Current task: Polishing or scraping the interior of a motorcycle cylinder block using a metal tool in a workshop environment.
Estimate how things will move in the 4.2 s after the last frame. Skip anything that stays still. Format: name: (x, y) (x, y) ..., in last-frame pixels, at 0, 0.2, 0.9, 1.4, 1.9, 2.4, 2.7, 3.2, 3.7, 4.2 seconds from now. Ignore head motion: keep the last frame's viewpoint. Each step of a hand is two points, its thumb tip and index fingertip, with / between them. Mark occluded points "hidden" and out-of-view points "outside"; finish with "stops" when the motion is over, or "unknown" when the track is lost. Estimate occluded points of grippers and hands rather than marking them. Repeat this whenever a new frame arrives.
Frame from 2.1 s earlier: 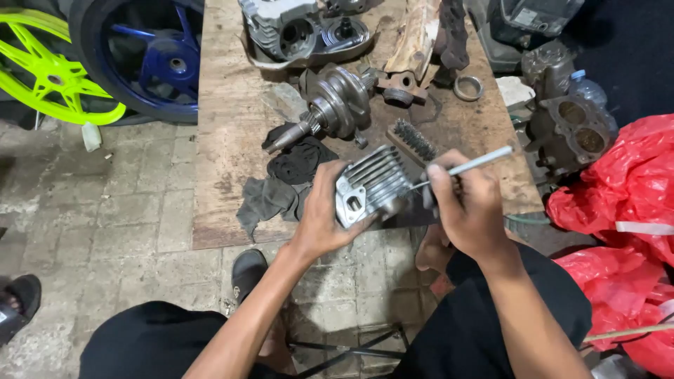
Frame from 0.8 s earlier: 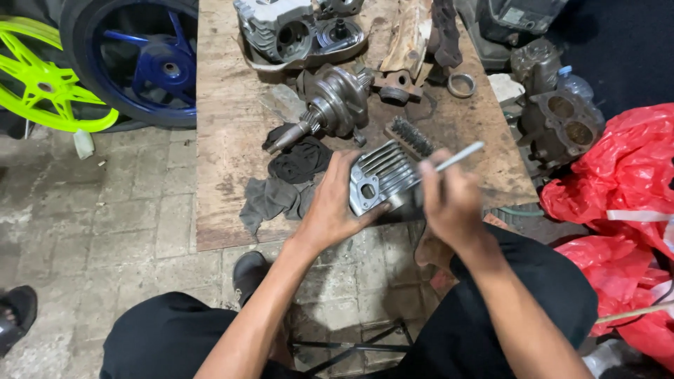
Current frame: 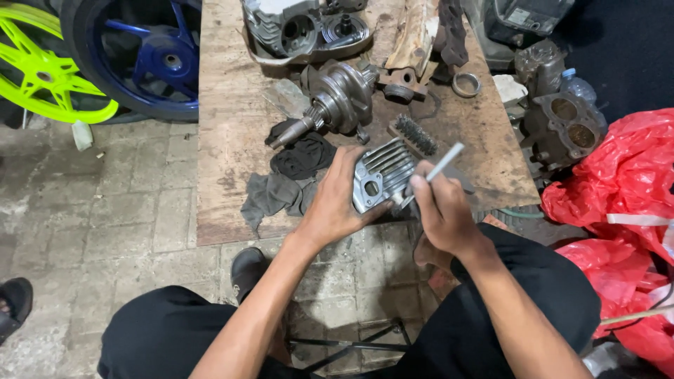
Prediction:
thin metal scraper tool: (434, 174) (434, 176) hidden (395, 176) hidden (430, 172) (431, 168) hidden hidden (462, 172)
right hand: (419, 173)/(409, 194) (427, 168)/(410, 184) (434, 155)/(414, 174) (405, 159)/(391, 172) (431, 155)/(412, 178) (422, 156)/(405, 182) (418, 153)/(403, 179) (433, 146)/(410, 160) (440, 142)/(413, 170) (441, 134)/(414, 163)

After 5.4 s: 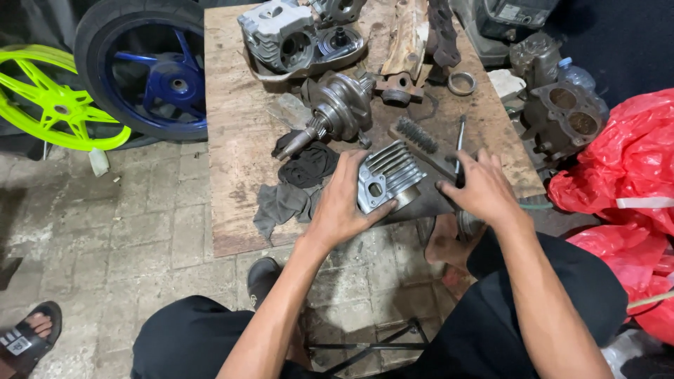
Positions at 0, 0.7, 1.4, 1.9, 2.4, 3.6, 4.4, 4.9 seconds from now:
finned silver cylinder block: (390, 178) (389, 179) (388, 178) (376, 180) (379, 173) (388, 175) stops
thin metal scraper tool: (460, 145) (442, 144) stops
wooden-handled wire brush: (424, 149) (424, 131) (452, 129) (370, 212) (397, 232) (374, 174) (394, 194) (382, 190)
left hand: (394, 204)/(372, 153) (393, 206)/(371, 154) (394, 205)/(371, 154) (387, 208)/(350, 165) (393, 203)/(358, 160) (394, 205)/(366, 157) stops
right hand: (446, 187)/(460, 156) (448, 147)/(449, 144) (469, 156)/(459, 153) (421, 243)/(412, 194) (418, 236)/(412, 195) (394, 197)/(383, 161) (428, 233)/(418, 198) (422, 224)/(413, 191)

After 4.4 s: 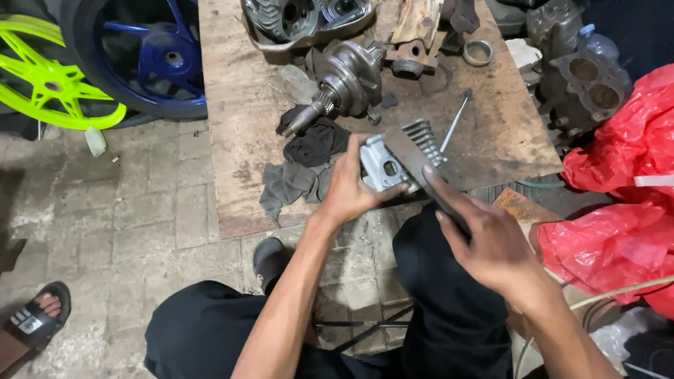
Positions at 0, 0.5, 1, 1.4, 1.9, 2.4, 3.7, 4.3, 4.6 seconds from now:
wooden-handled wire brush: (423, 176) (420, 171) (424, 177) (401, 151) (407, 152) (402, 143) (426, 167) (412, 153) (422, 159)
right hand: (441, 216)/(430, 179) (434, 206)/(425, 172) (439, 218)/(431, 183) (416, 190)/(406, 154) (421, 191)/(413, 153) (417, 178)/(407, 139) (434, 199)/(431, 162) (427, 187)/(423, 148) (438, 194)/(430, 155)

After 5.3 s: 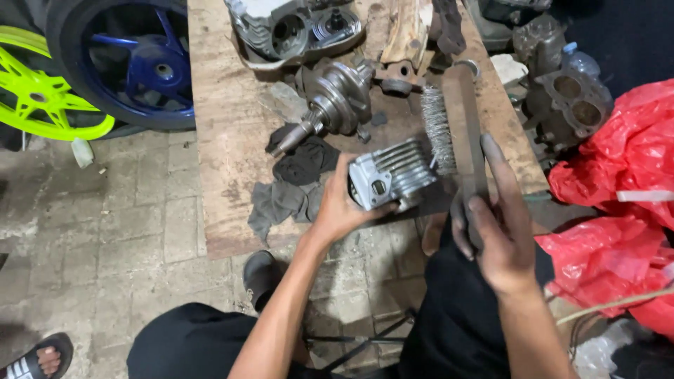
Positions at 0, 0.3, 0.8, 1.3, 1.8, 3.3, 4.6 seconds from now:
finned silver cylinder block: (391, 176) (388, 177) (383, 178) (377, 177) (382, 174) (382, 166) (373, 164)
wooden-handled wire brush: (463, 153) (441, 183) (433, 186) (417, 178) (404, 212) (392, 234) (407, 222)
left hand: (392, 210)/(367, 162) (394, 210)/(367, 156) (395, 210)/(372, 157) (402, 201)/(355, 164) (389, 218)/(349, 157) (387, 210)/(355, 154) (381, 208)/(352, 150)
right hand: (472, 203)/(486, 139) (452, 218)/(458, 167) (439, 225)/(445, 173) (423, 210)/(430, 161) (421, 250)/(415, 204) (425, 275)/(408, 236) (425, 263)/(422, 228)

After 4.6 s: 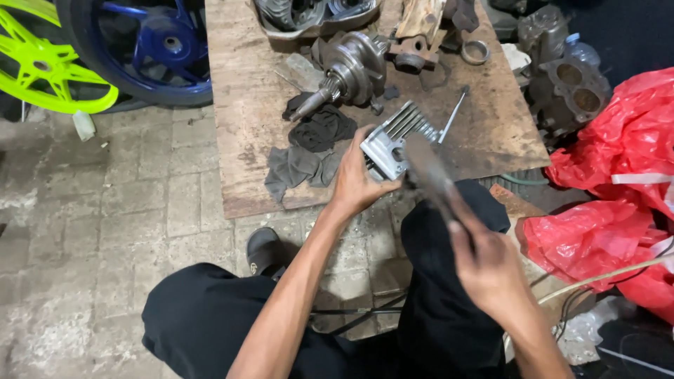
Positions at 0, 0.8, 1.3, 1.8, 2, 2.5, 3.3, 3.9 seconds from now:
finned silver cylinder block: (398, 141) (402, 144) (398, 148) (396, 156) (394, 157) (397, 155) (395, 160) (395, 160)
thin metal scraper tool: (453, 116) (453, 116) (453, 116) (453, 116) (453, 116) (467, 120) (596, 76) (502, 94)
wooden-handled wire brush: (438, 189) (505, 98) (461, 90) (460, 116) (444, 122) stops
left hand: (403, 183)/(379, 126) (397, 183)/(383, 129) (401, 185)/(381, 130) (390, 186)/(377, 133) (389, 188)/(375, 132) (396, 186)/(373, 131) (349, 200)/(331, 128) (366, 202)/(352, 122)
right hand: (450, 231)/(446, 201) (516, 119)/(495, 114) (447, 124)/(465, 87) (440, 161)/(444, 119) (450, 141)/(459, 116) (456, 135)/(472, 106) (611, 86)/(615, 99) (495, 89)/(506, 103)

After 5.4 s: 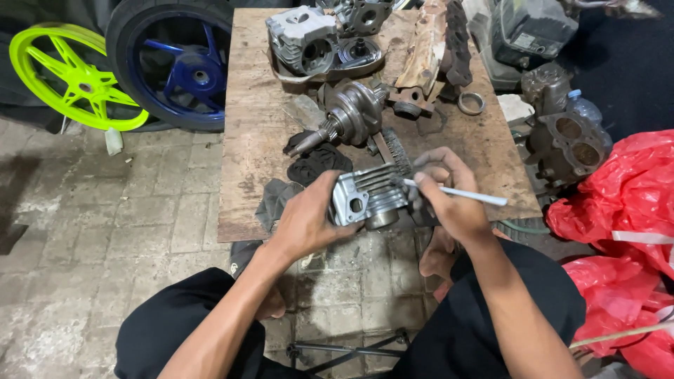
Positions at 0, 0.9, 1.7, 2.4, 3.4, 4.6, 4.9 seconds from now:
thin metal scraper tool: (455, 192) (461, 171) (461, 175) (459, 171) (478, 175) (467, 172) (442, 178)
right hand: (419, 176)/(417, 163) (447, 153)/(431, 178) (452, 156)/(431, 178) (436, 154)/(428, 165) (464, 160)/(445, 166) (456, 133)/(443, 150) (415, 153)/(408, 157)

